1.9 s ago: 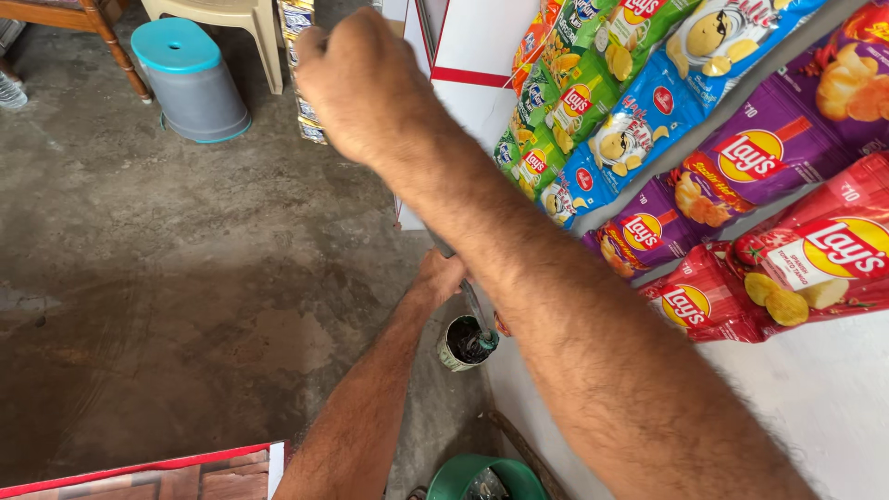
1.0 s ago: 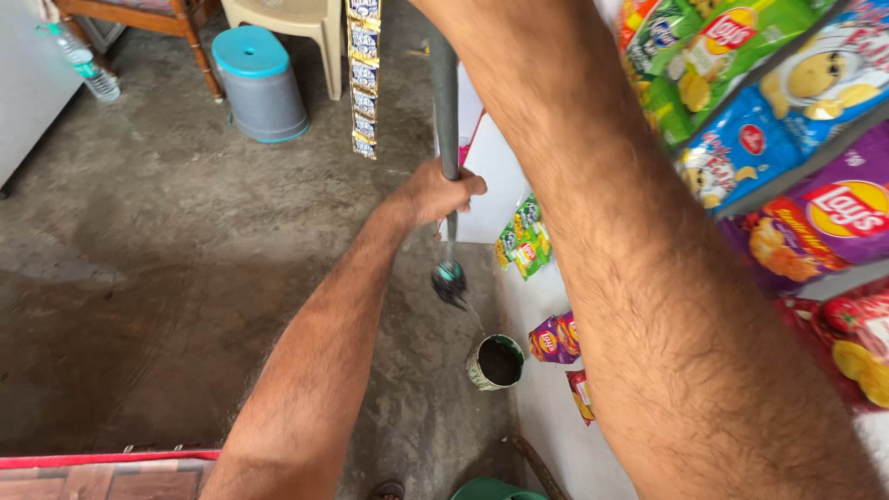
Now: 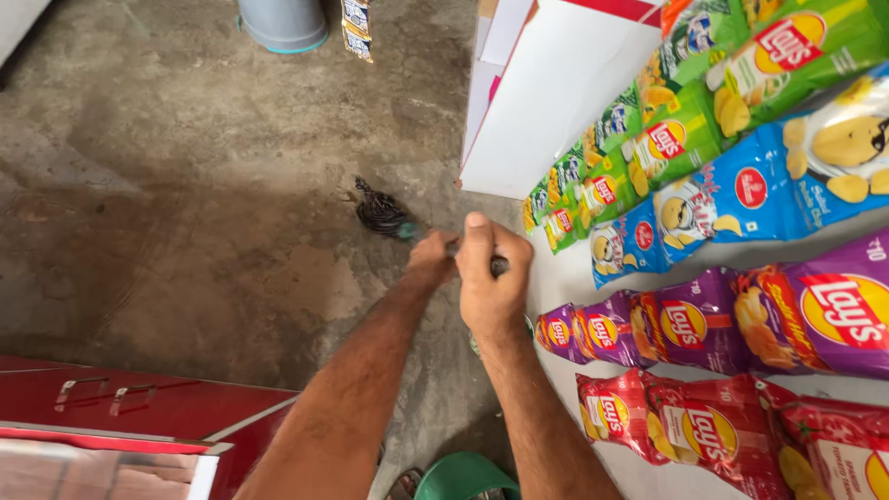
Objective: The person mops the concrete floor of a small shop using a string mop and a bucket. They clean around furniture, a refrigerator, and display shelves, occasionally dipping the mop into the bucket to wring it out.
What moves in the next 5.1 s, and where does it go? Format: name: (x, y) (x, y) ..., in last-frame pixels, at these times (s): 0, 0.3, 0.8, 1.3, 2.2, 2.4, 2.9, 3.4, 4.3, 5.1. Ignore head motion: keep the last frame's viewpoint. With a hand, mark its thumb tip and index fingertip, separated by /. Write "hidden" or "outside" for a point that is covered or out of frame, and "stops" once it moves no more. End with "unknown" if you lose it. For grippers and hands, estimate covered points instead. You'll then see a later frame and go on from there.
string mop with grey handle: (447, 246) (475, 243) (429, 195) (339, 194) (343, 194) (268, 220) (230, 279) (403, 250) (300, 286) (543, 277)
left hand: (465, 249)/(457, 239) (512, 275)/(511, 262) (448, 209)/(452, 215) (356, 204)/(353, 199) (377, 211)/(380, 196) (305, 233)/(305, 225) (265, 287)/(264, 281) (437, 263)/(442, 252) (323, 302)/(326, 294) (553, 290)/(543, 283)
right hand: (469, 214)/(469, 258) (481, 257)/(488, 279) (435, 140)/(443, 154) (388, 173)/(388, 190) (374, 177)/(380, 202) (305, 190)/(313, 214) (268, 228)/(281, 250) (431, 233)/(434, 265) (352, 273)/(342, 297) (618, 273)/(606, 300)

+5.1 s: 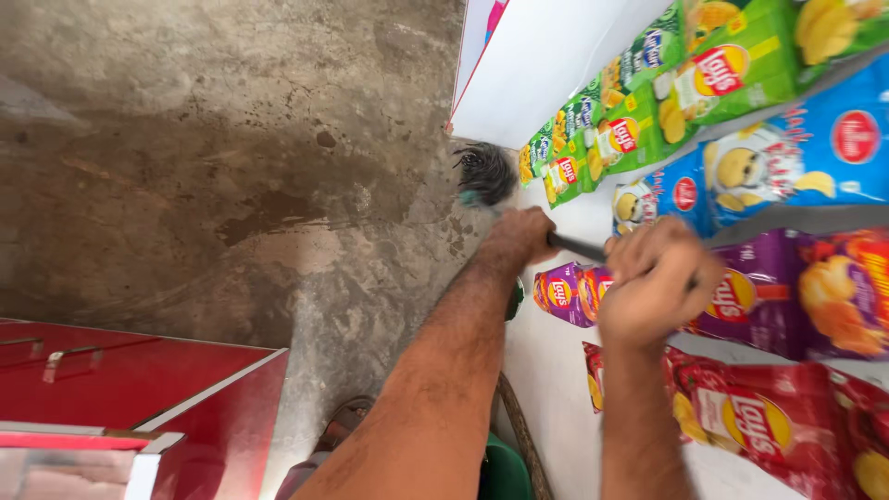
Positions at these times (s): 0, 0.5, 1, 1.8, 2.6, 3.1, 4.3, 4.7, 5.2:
string mop with grey handle: (550, 239) (486, 263) (587, 275) (458, 226) (419, 227) (407, 223) (386, 233) (396, 235) (428, 233)
left hand: (553, 252)/(542, 244) (487, 265)/(469, 254) (571, 280)/(567, 274) (479, 237)/(470, 245) (446, 227)/(428, 249) (433, 233)/(415, 251) (453, 218)/(449, 193) (452, 227)/(449, 203) (459, 253)/(443, 258)
right hand: (660, 238)/(640, 270) (670, 223)/(655, 260) (705, 251)/(700, 287) (508, 114)/(479, 149) (442, 105)/(430, 158) (426, 99)/(418, 153) (417, 90)/(424, 128) (420, 114)/(425, 151) (466, 141)/(466, 172)

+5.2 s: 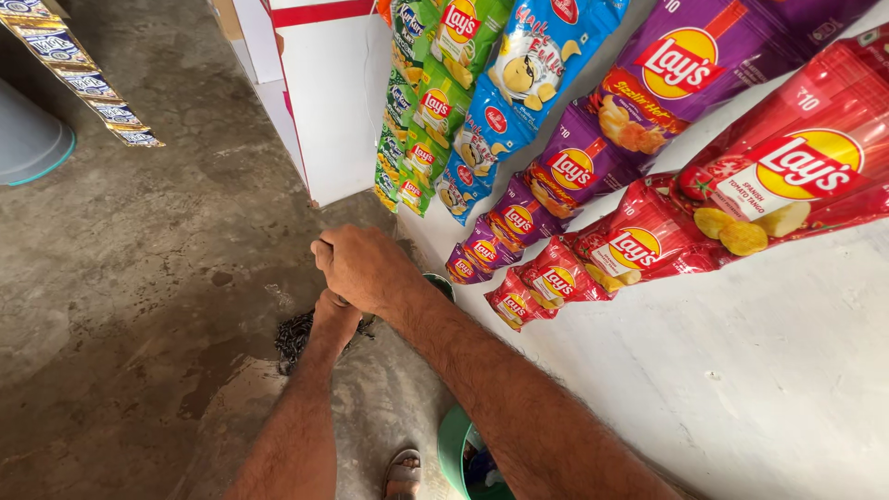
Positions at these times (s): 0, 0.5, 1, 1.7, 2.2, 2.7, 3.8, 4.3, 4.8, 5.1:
string mop with grey handle: (339, 300) (331, 294) (305, 291) (303, 293) (333, 305) (352, 359) (390, 453) (400, 460) (416, 476) (407, 499)
left hand: (371, 294)/(365, 304) (365, 290)/(356, 299) (342, 283)/(333, 300) (334, 278)/(329, 306) (352, 290)/(349, 303) (364, 324)/(358, 329) (416, 388)/(393, 367) (445, 384)/(426, 371) (431, 399)/(414, 375) (422, 417)/(404, 391)
right hand: (317, 250)/(330, 260) (303, 240)/(315, 250) (249, 221)/(266, 237) (236, 214)/(246, 232) (284, 244)/(298, 250) (316, 344)/(328, 336) (382, 451)/(388, 440) (444, 446)/(440, 440) (413, 459)/(402, 448) (395, 488)/(382, 482)

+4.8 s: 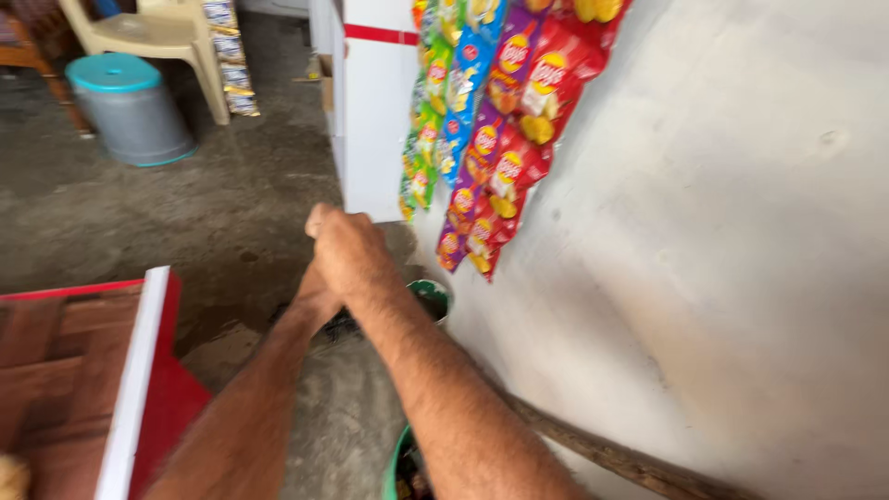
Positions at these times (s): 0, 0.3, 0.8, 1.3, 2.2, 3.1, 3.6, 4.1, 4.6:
string mop with grey handle: (333, 317) (316, 329) (336, 320) (331, 330) (379, 387) (483, 395) (470, 352) (456, 376) (334, 395)
left hand: (374, 261)/(368, 252) (358, 265)/(352, 252) (377, 255)/(368, 242) (372, 262)/(362, 253) (446, 342)/(432, 339) (505, 386)/(493, 391) (489, 345)/(484, 338) (468, 379)/(461, 369) (362, 385)/(344, 368)
right hand: (325, 233)/(320, 227) (298, 247)/(289, 239) (323, 238)/(314, 226) (319, 233)/(312, 234) (399, 290)/(402, 322) (530, 394)/(524, 426) (510, 341)/(506, 367) (538, 369)/(528, 393) (396, 382)/(389, 414)

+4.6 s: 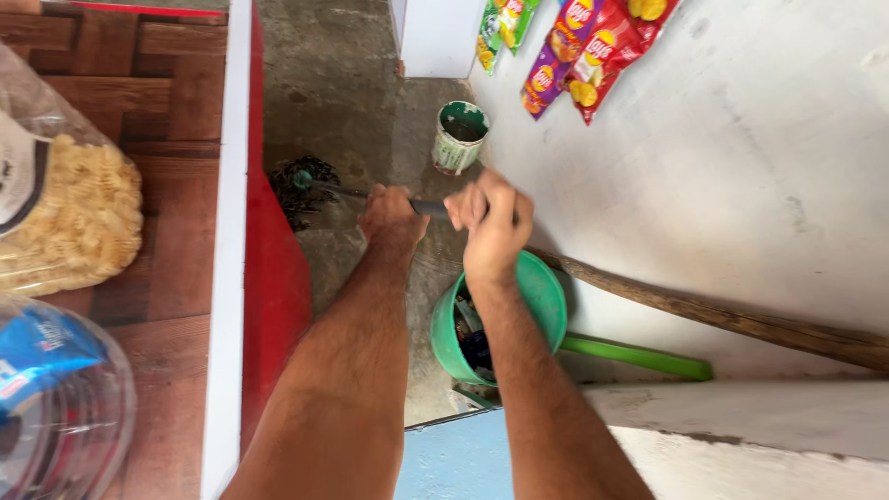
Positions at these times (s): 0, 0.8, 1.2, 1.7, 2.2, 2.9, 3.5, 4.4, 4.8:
string mop with grey handle: (411, 207) (513, 172) (481, 186) (420, 209) (444, 203) (470, 264) (497, 222) (441, 222) (468, 262)
left hand: (429, 215)/(410, 196) (527, 188)/(504, 186) (496, 182)/(489, 188) (432, 224)/(420, 205) (448, 208)/(439, 199) (502, 259)/(474, 273) (527, 219)/(499, 239) (475, 214)/(452, 233) (498, 254)/(477, 285)
right hand: (502, 176)/(490, 211) outside/(664, 42) outside/(620, 46) (517, 179)/(508, 200) (519, 155)/(513, 185) (507, 62)/(505, 117) (566, 47)/(567, 114) (519, 51)/(509, 136) outside/(500, 145)

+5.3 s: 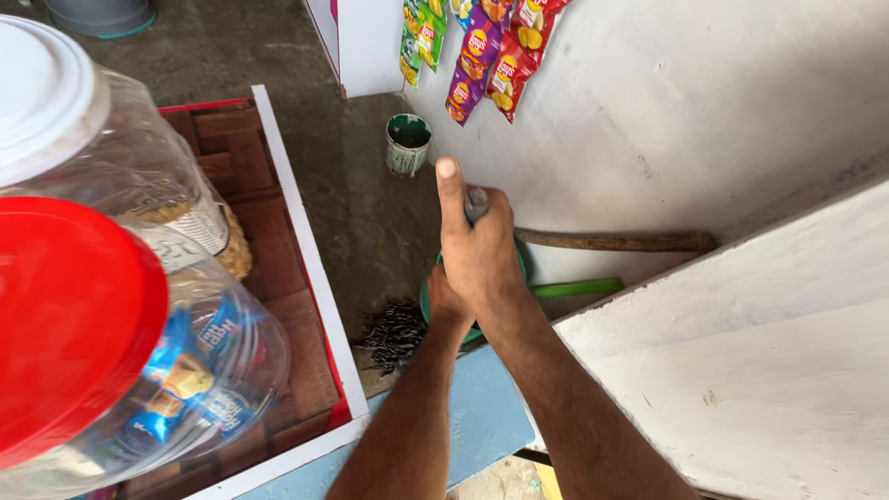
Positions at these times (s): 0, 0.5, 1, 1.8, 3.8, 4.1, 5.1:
string mop with grey handle: (442, 278) (430, 302) (483, 296) (498, 255) (494, 237) (504, 228) (517, 271)
green plastic waste bin: (475, 289) (475, 289) (475, 289) (474, 277) (399, 264) stops
left hand: (487, 261)/(473, 264) (478, 287)/(466, 288) (511, 283)/(504, 298) (462, 327)/(470, 294) (493, 230)/(491, 234) (521, 224)/(511, 230) (526, 274)/(514, 286)
right hand: (443, 163)/(458, 226) (419, 213)/(437, 263) (482, 185)/(489, 228) (486, 233)/(488, 251) (508, 115)/(513, 138) (517, 159)/(524, 174) (511, 157)/(522, 190)

